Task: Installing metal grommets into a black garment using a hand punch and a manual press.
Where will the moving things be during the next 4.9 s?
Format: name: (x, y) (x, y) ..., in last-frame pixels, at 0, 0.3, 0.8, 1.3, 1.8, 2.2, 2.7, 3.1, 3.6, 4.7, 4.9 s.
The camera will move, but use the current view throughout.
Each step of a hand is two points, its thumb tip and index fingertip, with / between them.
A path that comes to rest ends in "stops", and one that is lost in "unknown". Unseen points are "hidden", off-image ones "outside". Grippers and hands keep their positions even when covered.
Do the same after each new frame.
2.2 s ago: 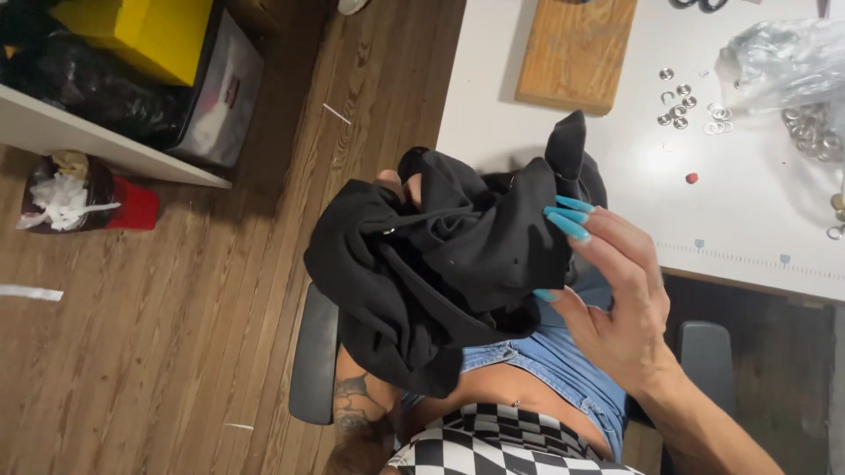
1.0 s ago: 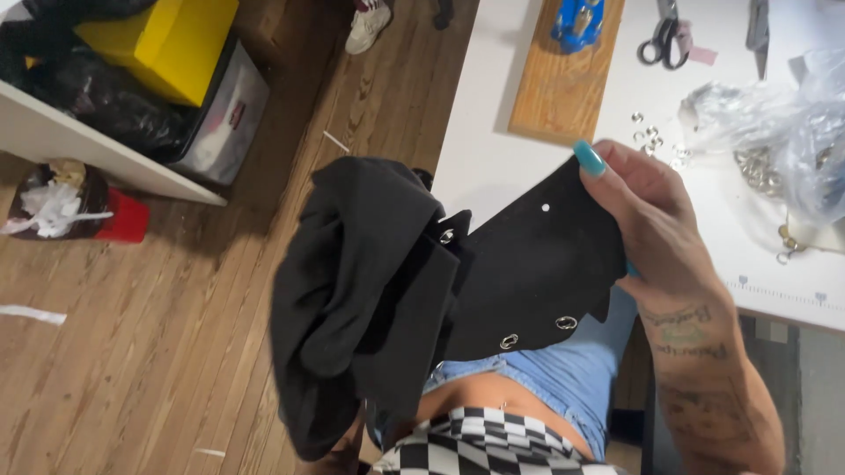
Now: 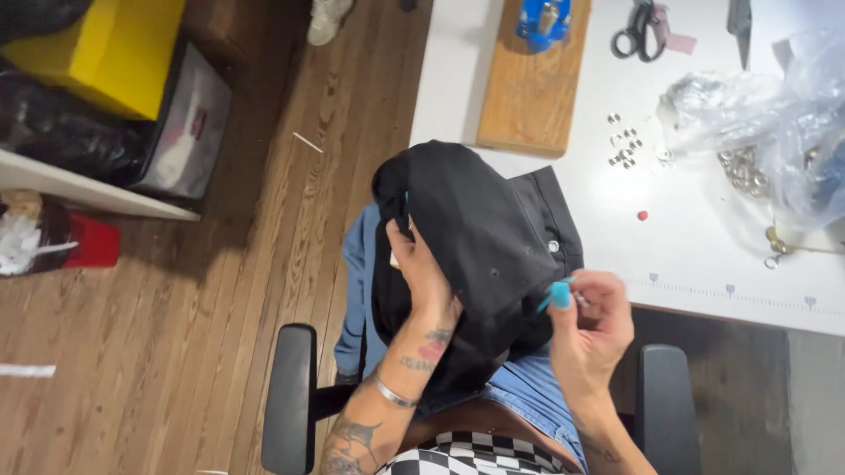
black garment with grommets: (469, 257) (481, 256) (511, 210) (488, 284) (511, 334) (477, 336) (477, 318) (474, 319) (466, 322) (453, 335) (456, 339)
blue hand press on wooden base: (536, 55) (536, 55) (536, 55) (536, 55) (536, 55) (536, 55) (536, 38) (519, 118) (523, 142) stops
left hand: (412, 214)/(409, 210) (432, 252)/(406, 240) (571, 326)/(527, 214) (521, 340)/(524, 319) (496, 394)/(517, 386) (506, 460)/(497, 449) (517, 426)/(506, 420) (521, 428)/(514, 418) (518, 430)/(524, 422) (496, 448)/(483, 441) (507, 454)/(522, 441)
right hand: (561, 289)/(571, 290) (540, 261)/(543, 266) (615, 281)/(546, 263) (556, 316)/(595, 278) (587, 404)/(564, 368) (613, 229)/(617, 203) (526, 14)/(546, 38) (515, 115)/(528, 120) (582, 199)/(603, 158) (591, 206)/(599, 200) (548, 220)/(558, 207)

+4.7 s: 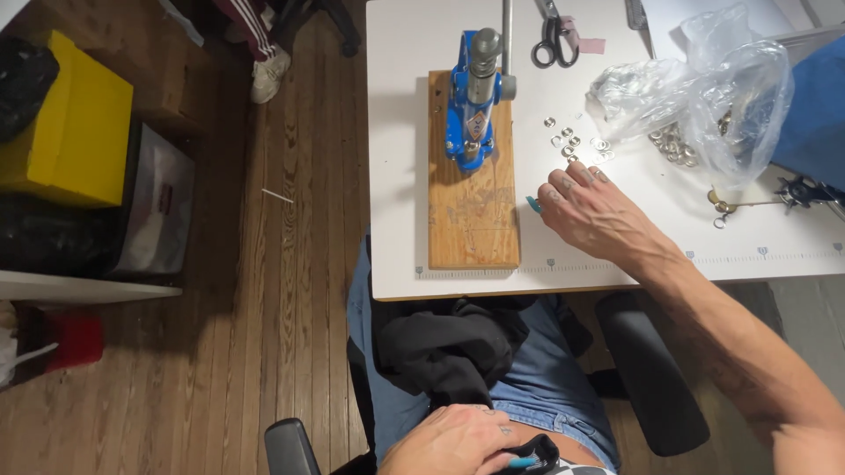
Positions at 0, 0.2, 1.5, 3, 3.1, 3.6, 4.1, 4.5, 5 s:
black garment with grommets: (446, 354) (449, 357) (462, 331) (510, 373) (507, 373) (516, 387) (487, 376) (497, 342) (482, 294)
left hand: (509, 456)/(495, 453) (520, 460)/(532, 444) (498, 412)/(488, 410) (479, 350)/(478, 355) (489, 372)/(478, 356) (470, 359)/(493, 334) (458, 337)/(425, 301) (468, 284)/(470, 283) (454, 233)/(462, 246)
right hand: (547, 205)/(553, 198) (511, 225)/(517, 212) (468, 159)/(478, 149) (575, 286)/(560, 303) (566, 289)/(557, 311) (549, 349)/(537, 335) (524, 319)/(524, 319) (517, 272)/(503, 281) (501, 239)/(498, 247)

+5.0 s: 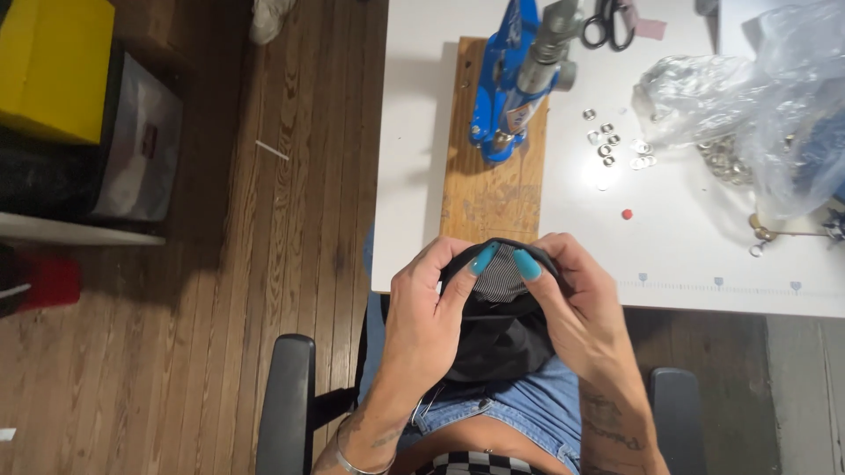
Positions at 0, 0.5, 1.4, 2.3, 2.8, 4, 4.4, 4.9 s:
black garment with grommets: (499, 323) (493, 311) (505, 317) (560, 346) (571, 375) (594, 385) (603, 396) (608, 391)
left hand: (478, 254)/(483, 266) (485, 266)/(490, 263) (493, 270)/(499, 265) (536, 276)/(556, 268) (556, 317)/(583, 297) (632, 299)/(608, 326) (639, 332)/(636, 313) (631, 333)/(625, 325)
right hand: (527, 261)/(522, 269) (534, 239)/(525, 266) (554, 247)/(563, 258) (617, 255)/(655, 234) (704, 263)/(693, 268) (626, 310)/(632, 303) (643, 367)/(652, 310) (653, 319)/(650, 307)

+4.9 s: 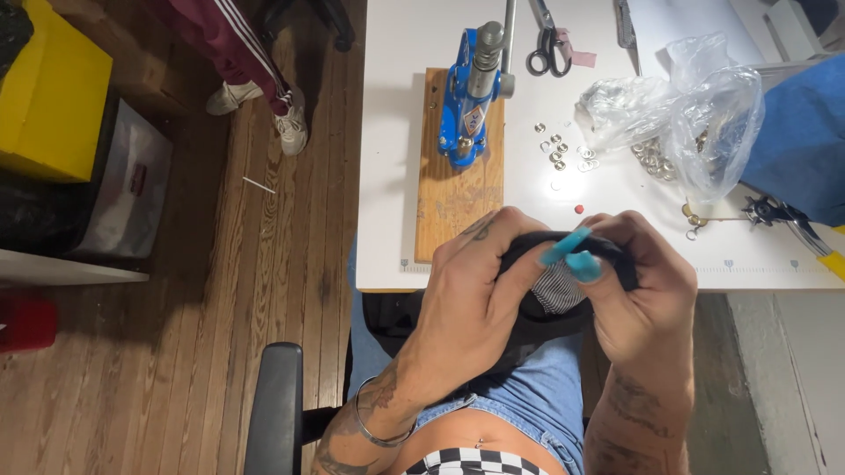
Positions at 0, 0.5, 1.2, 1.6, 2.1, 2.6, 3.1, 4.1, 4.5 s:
black garment with grommets: (548, 310) (545, 300) (499, 271) (459, 248) (453, 237) (453, 242) (455, 244) (533, 281) (544, 288)
small metal grommet: hidden (557, 249) (507, 208) hidden hidden hidden hidden hidden (568, 229)
left hand: (552, 246)/(552, 248) (540, 233)/(543, 236) (486, 189)/(499, 195) (449, 140)/(454, 167) (449, 121)/(448, 152) (449, 122)/(446, 156) (451, 161)/(453, 173) (540, 218)/(544, 211) (549, 217)/(560, 207)
right hand: (579, 251)/(580, 248) (595, 241)/(594, 235) (535, 196)/(538, 211) (482, 150)/(482, 171) (474, 127)/(472, 137) (477, 130)/(476, 138) (492, 170)/(492, 188) (574, 218)/(584, 219) (589, 221)/(614, 232)

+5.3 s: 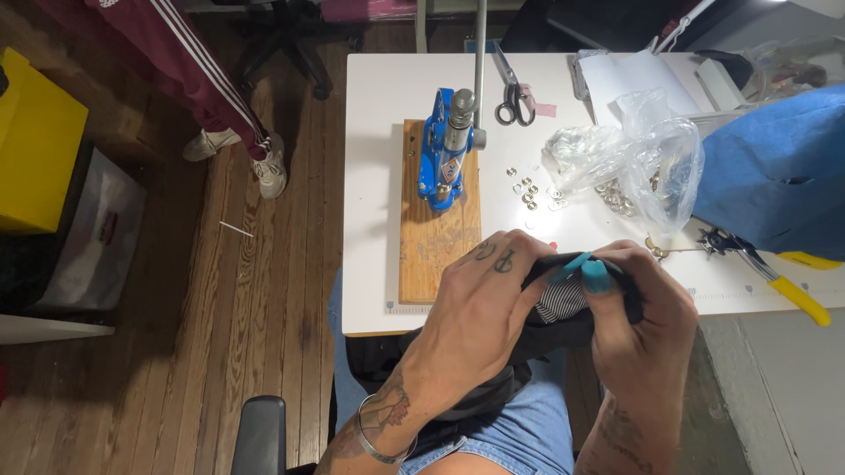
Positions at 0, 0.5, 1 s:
black garment with grommets: (548, 330) (528, 331) (490, 312)
small metal grommet: (570, 277) (550, 271) hidden
left hand: (549, 274)/(555, 260) (526, 268)/(535, 258) (478, 247)/(484, 243)
right hand: (588, 266)/(582, 278) (572, 263)/(579, 271) (530, 232)/(525, 244)

